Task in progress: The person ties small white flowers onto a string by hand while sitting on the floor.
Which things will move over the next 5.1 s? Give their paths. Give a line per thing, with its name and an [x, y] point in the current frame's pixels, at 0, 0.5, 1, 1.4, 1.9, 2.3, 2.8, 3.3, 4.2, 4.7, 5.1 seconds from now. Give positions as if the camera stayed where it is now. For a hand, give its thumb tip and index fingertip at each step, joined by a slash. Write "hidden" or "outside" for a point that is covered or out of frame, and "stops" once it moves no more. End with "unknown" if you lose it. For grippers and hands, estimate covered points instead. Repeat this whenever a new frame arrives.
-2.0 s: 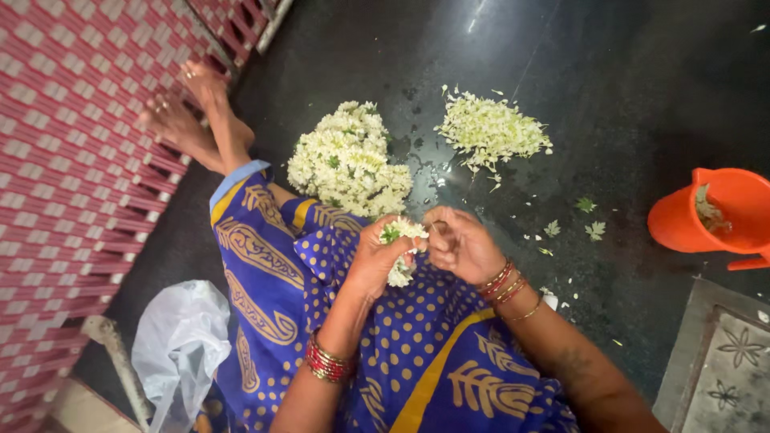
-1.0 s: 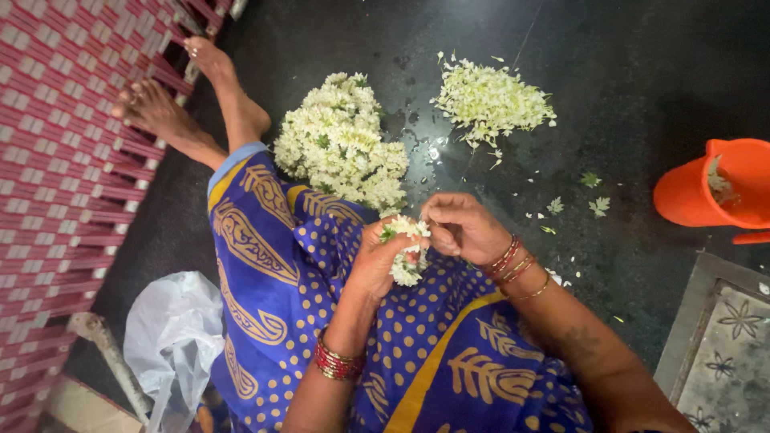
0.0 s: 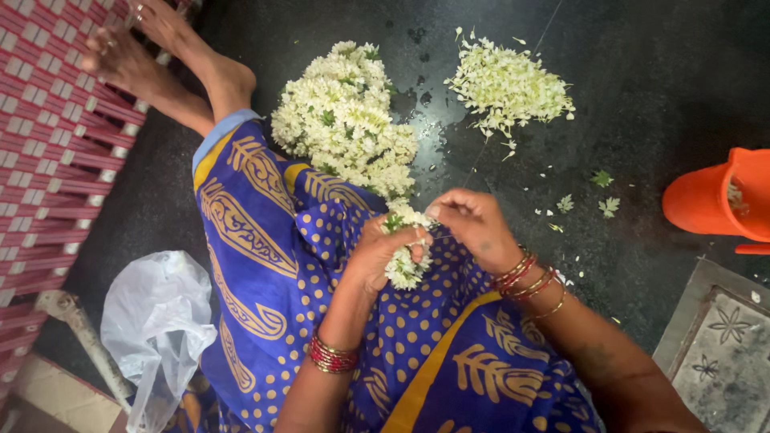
white flower garland: [403, 219] [401, 220] [387, 207] [384, 190] [372, 188] [369, 190] [367, 191] stops
thin white thread: hidden [434, 229] [465, 220] [461, 212] [462, 217] [463, 217] [459, 219] [458, 220] [457, 222] stops
small bunch of white flowers: hidden hidden hidden hidden hidden hidden hidden [498, 185] [523, 179] [521, 145] [519, 147]
left hand: [421, 231]/[420, 227] [407, 226]/[413, 221] [401, 210]/[394, 204] [393, 198]/[373, 179] [380, 198]/[374, 200] [377, 198]/[369, 199] [377, 200]/[370, 197] [377, 199]/[374, 195] [371, 200]/[371, 194] [372, 200]/[371, 197] [373, 204]/[370, 201]
right hand: [435, 212]/[430, 213] [446, 239]/[442, 235] [509, 229]/[523, 218] [516, 156]/[515, 144] [529, 173]/[526, 168] [499, 161]/[493, 155] [493, 153]/[495, 148] [501, 192]/[504, 193] [522, 184]/[522, 184] [522, 148]/[522, 148] [517, 148]/[522, 147]

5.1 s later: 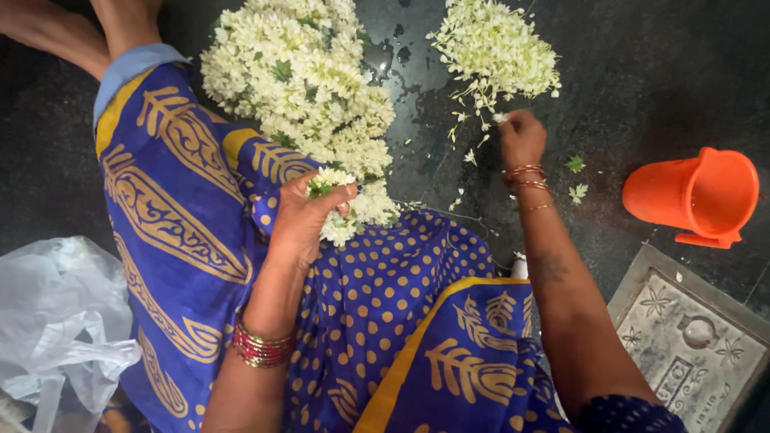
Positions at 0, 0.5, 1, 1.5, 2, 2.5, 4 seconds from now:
white flower garland: [342, 178] [342, 180] [345, 179] [357, 176] [353, 182] stops
small bunch of white flowers: [499, 118] [485, 122] [482, 129] [372, 172] hidden hidden hidden
left hand: [352, 190]/[347, 185] [351, 192]/[340, 179] [354, 190]/[332, 174] [366, 185]/[361, 177] [360, 189]/[364, 193] stops
right hand: [497, 119]/[502, 118] [498, 121]/[492, 116] [486, 132]/[485, 125] [383, 179]/[384, 171] [383, 208]/[374, 190] [486, 171]/[481, 164] [469, 159]/[470, 157]

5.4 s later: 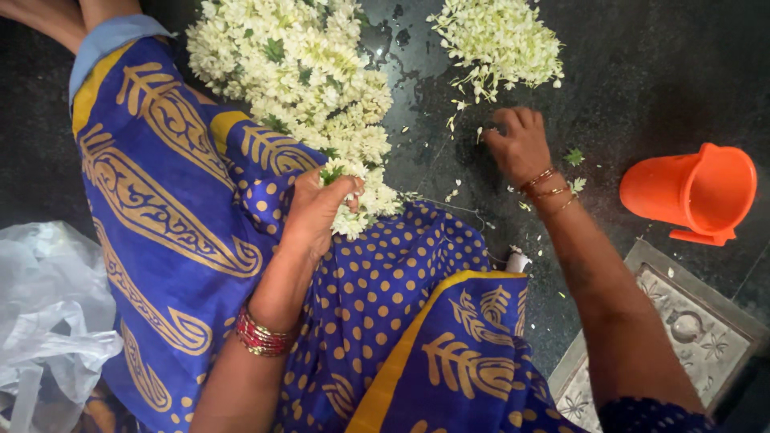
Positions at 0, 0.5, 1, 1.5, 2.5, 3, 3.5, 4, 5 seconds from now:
thin white thread: [444, 204] [441, 208] hidden hidden hidden hidden [372, 172] [397, 182] [378, 186]
small bunch of white flowers: [480, 133] [432, 155] [362, 186] [359, 186] hidden hidden hidden hidden hidden
left hand: [355, 182]/[359, 180] [355, 178]/[355, 171] [358, 175]/[360, 177] [357, 173]/[356, 172] [358, 169]/[356, 164] [365, 183]/[369, 177] [357, 179]/[366, 162] [374, 189]/[373, 178] [367, 183]/[365, 177]
right hand: [495, 140]/[489, 135] [471, 149]/[471, 143] [369, 181]/[367, 174] [374, 194]/[360, 170] [384, 179]/[383, 179] [384, 162]/[383, 162] [481, 187]/[410, 200] [425, 159]/[412, 188] [392, 173]/[375, 174]

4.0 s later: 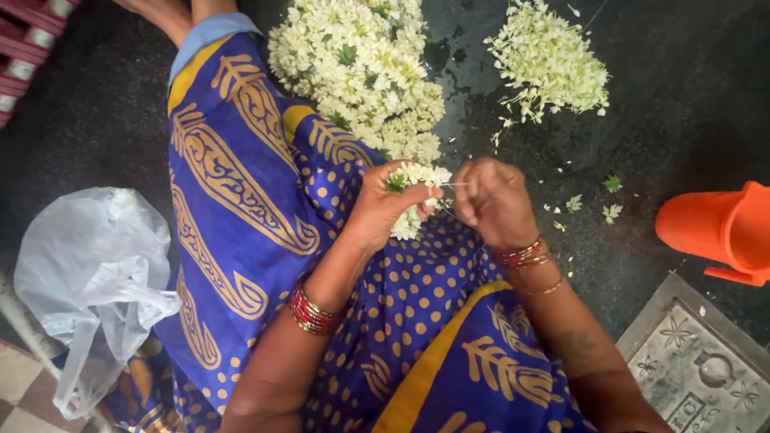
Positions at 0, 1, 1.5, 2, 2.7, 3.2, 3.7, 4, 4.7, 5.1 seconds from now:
white flower garland: [414, 174] [408, 172] [412, 173] [417, 179] [400, 160] [402, 159] stops
thin white thread: [454, 184] [436, 184] [461, 195] [477, 202] [468, 188] [469, 185] [465, 184] [460, 190] hidden hidden
small bunch of white flowers: hidden hidden hidden hidden [536, 156] [524, 134] [520, 112] [510, 115] [419, 174] hidden
left hand: [430, 188]/[430, 178] [423, 182]/[421, 177] [428, 187]/[424, 177] [431, 191]/[431, 184] [409, 170]/[405, 167] [406, 169]/[409, 165] [412, 171]/[415, 166] stops
right hand: [483, 165]/[466, 191] [452, 174]/[434, 174] [444, 201]/[438, 195] [526, 204]/[533, 195] [546, 156]/[545, 158] [531, 138]/[531, 137] [525, 116]/[529, 114] [511, 119]/[516, 120] [427, 175]/[422, 165] [464, 161]/[459, 151]

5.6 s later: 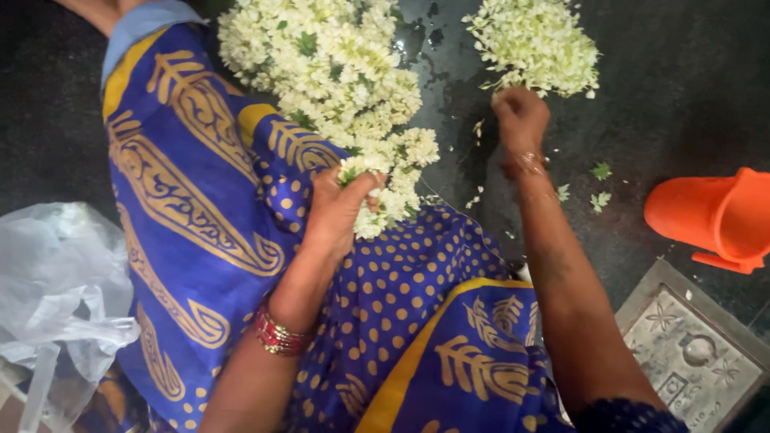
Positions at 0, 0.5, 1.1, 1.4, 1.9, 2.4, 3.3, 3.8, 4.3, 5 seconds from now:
white flower garland: [367, 166] [368, 169] [365, 173] [366, 170] [362, 170] [375, 180] [379, 185] [385, 184] [371, 177] [369, 180]
thin white thread: [432, 190] hidden hidden hidden hidden hidden [402, 169] hidden hidden hidden
left hand: [374, 176]/[378, 175] [386, 177]/[379, 173] [383, 184]/[381, 179] [372, 178]/[369, 172] [377, 176]/[374, 169] [385, 189]/[390, 186] [394, 196]/[395, 180] [398, 196]/[398, 181] [385, 184]/[386, 177] [390, 196]/[389, 192]
right hand: [496, 100]/[498, 98] [401, 187]/[401, 177] [408, 210]/[386, 182] [400, 204]/[389, 184] [396, 179]/[396, 181] [408, 179]/[408, 179] [418, 215]/[406, 174] [477, 151]/[437, 180] [426, 191]/[403, 184] [413, 205]/[404, 205]

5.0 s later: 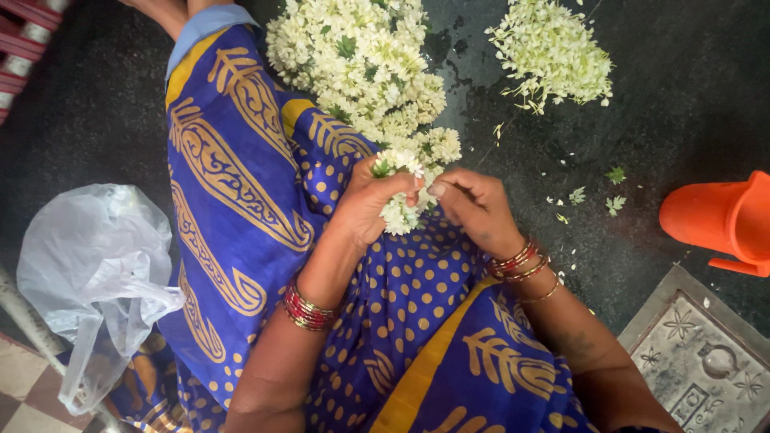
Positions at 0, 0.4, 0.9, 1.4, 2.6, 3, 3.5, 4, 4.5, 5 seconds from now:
thin white thread: hidden [496, 181] [507, 168] [506, 165] [495, 167] [490, 167] [501, 169] [500, 171] hidden hidden
small bunch of white flowers: hidden hidden hidden [528, 93] [510, 126] [496, 130] [538, 114] [533, 95] [429, 162] [431, 175]
left hand: [419, 179]/[418, 177] [416, 171]/[414, 162] [416, 169]/[414, 161] [416, 168]/[414, 163] [413, 168]/[410, 170] [412, 168]/[410, 168] [410, 168]/[408, 167] [412, 171]/[409, 169] [417, 165]/[416, 163] [426, 183]/[424, 178]
right hand: [439, 190]/[431, 191] [560, 183]/[581, 177] [525, 135]/[517, 123] [535, 101]/[535, 94] [515, 127]/[519, 129] [503, 134]/[504, 134] [543, 113]/[544, 118] [540, 100]/[544, 106] [434, 161]/[442, 169] [438, 175]/[455, 179]

